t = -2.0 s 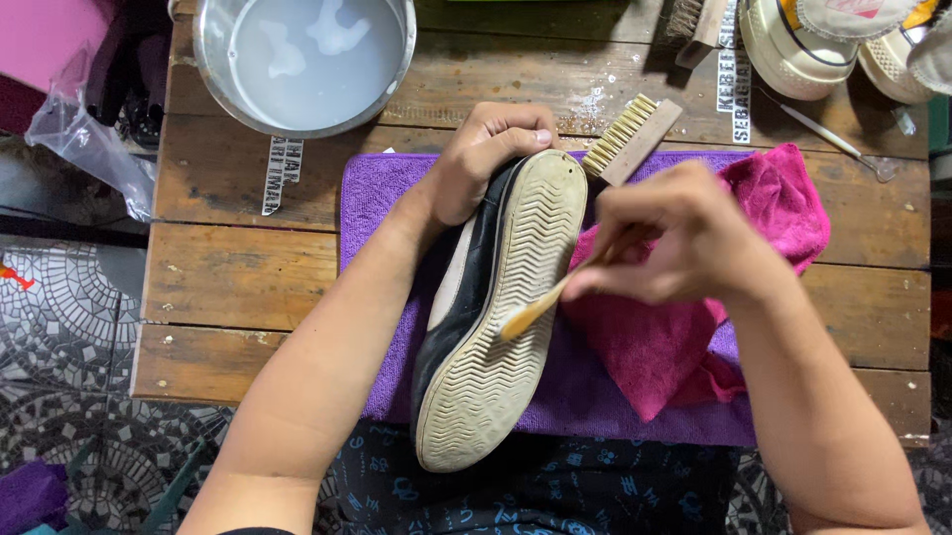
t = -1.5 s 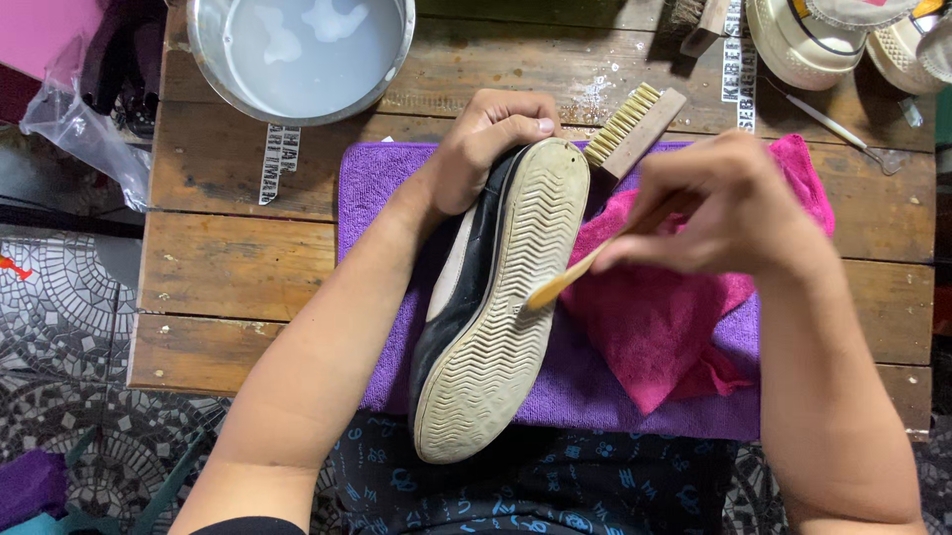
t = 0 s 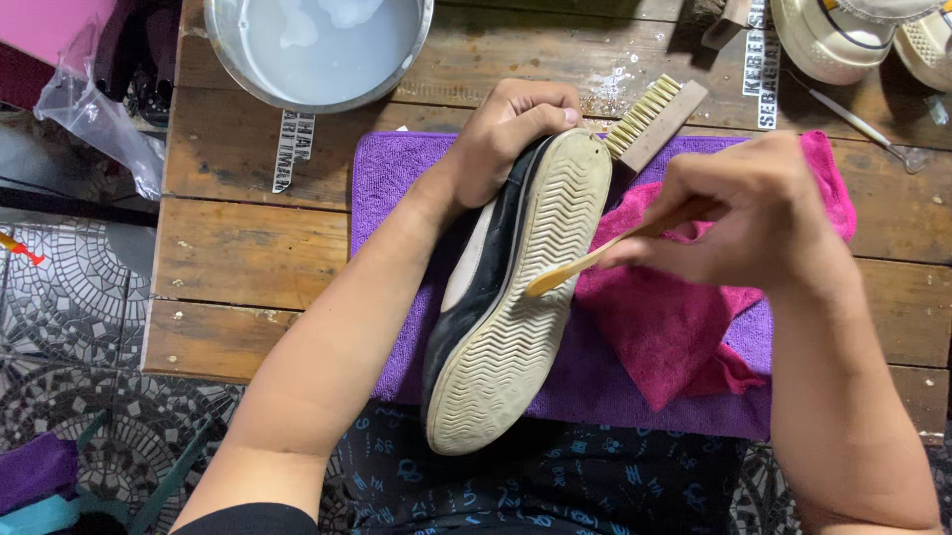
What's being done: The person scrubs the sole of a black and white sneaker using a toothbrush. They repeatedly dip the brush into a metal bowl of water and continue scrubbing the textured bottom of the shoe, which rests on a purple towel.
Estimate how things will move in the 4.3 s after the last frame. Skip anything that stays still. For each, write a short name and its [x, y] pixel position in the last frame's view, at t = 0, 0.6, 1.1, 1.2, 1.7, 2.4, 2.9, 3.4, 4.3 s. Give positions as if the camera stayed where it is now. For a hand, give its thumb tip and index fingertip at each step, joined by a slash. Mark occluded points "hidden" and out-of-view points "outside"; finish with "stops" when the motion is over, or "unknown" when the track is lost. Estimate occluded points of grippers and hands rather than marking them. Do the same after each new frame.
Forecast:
wooden toothbrush: [613, 248] [572, 285] [580, 276] [543, 342] [567, 303] [628, 182] [638, 176] [627, 212] [640, 156]
right hand: [590, 274]/[636, 245] [560, 288]/[608, 270] [572, 285]/[625, 264] [532, 343]/[586, 313] [559, 316]/[617, 279] [622, 195]/[682, 170] [620, 200]/[684, 175] [628, 224]/[680, 197] [635, 155]/[691, 156]

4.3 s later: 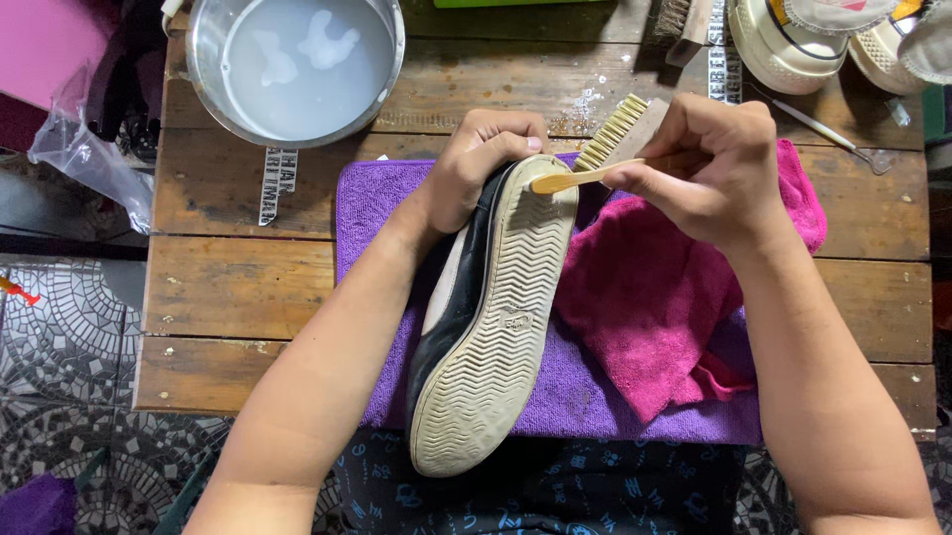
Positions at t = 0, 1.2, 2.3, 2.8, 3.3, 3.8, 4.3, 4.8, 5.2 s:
wooden toothbrush: [610, 172] [623, 163] [598, 184] [570, 238] [584, 202] [565, 282] [522, 344] [498, 373] [493, 365]
right hand: [605, 172]/[659, 170] [619, 160]/[667, 163] [597, 181]/[652, 184] [568, 238]/[619, 224] [581, 211]/[633, 198] [562, 299]/[605, 270] [520, 342]/[578, 312] [494, 367]/[557, 336] [485, 365]/[551, 337]

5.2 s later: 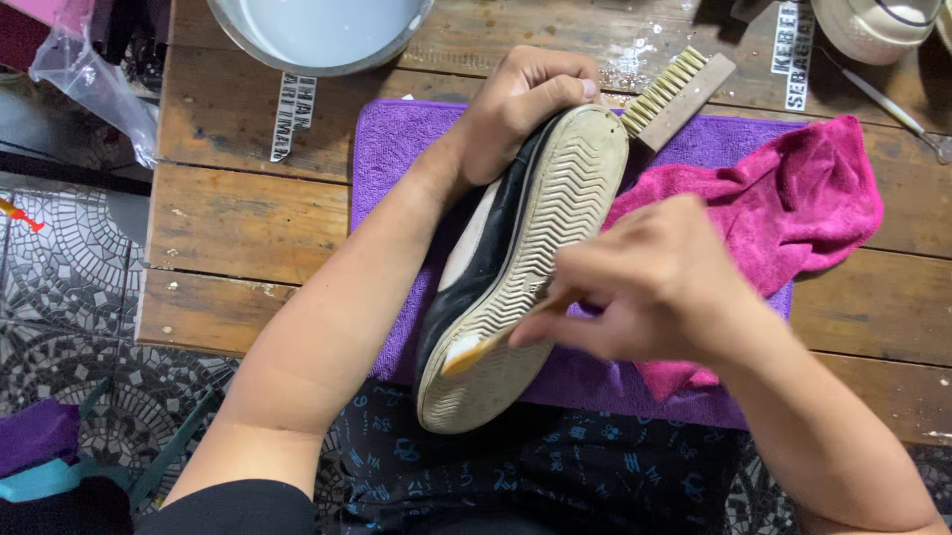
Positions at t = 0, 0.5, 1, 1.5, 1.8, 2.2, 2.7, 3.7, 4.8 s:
wooden toothbrush: [516, 328] [484, 358] [501, 350] [546, 304] [485, 359] [485, 360] [498, 339] [565, 296] [565, 278]
right hand: [507, 328]/[581, 304] [478, 356]/[555, 328] [498, 342]/[561, 320] [532, 311]/[595, 292] [480, 355]/[551, 330] [476, 356]/[553, 334] [495, 331]/[569, 310] [549, 308]/[609, 284] [544, 294]/[623, 275]

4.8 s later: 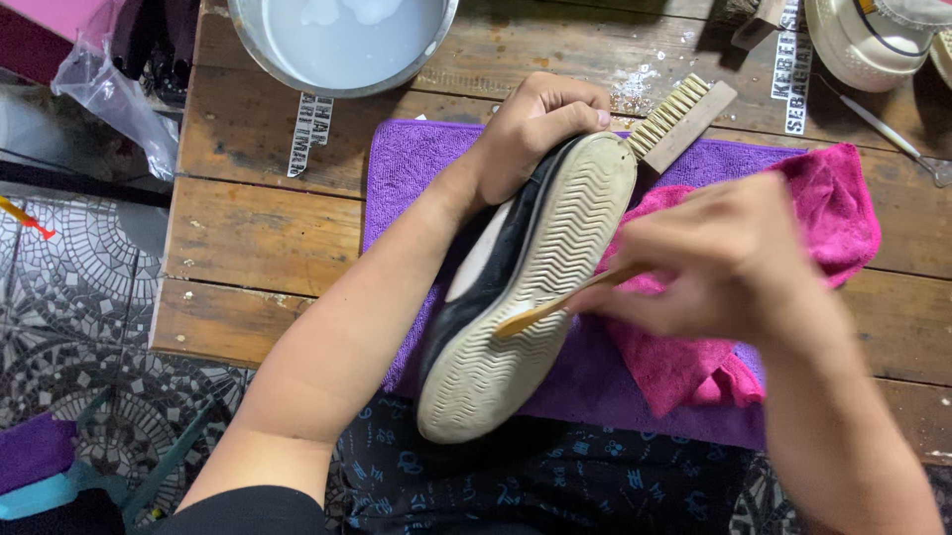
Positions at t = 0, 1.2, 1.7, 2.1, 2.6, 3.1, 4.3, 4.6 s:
wooden toothbrush: [574, 296] [597, 278] [596, 282] [604, 273] [588, 285] [531, 348] [619, 289] [617, 300]
right hand: [554, 310]/[630, 293] [584, 283]/[648, 273] [568, 299]/[635, 286] [592, 282]/[653, 274] [564, 300]/[625, 289] [525, 347]/[582, 329] [598, 313]/[658, 285] [605, 315]/[666, 280]

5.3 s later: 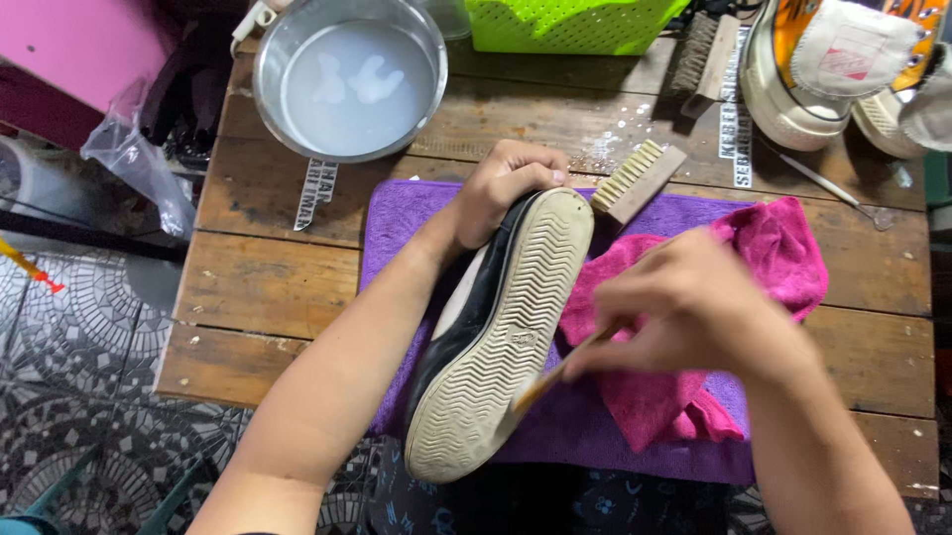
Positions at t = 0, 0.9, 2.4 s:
wooden toothbrush: [565, 366] [600, 258] [460, 22]
right hand: [567, 371]/[615, 343] [599, 269]/[630, 253] [497, 39]/[542, 71]

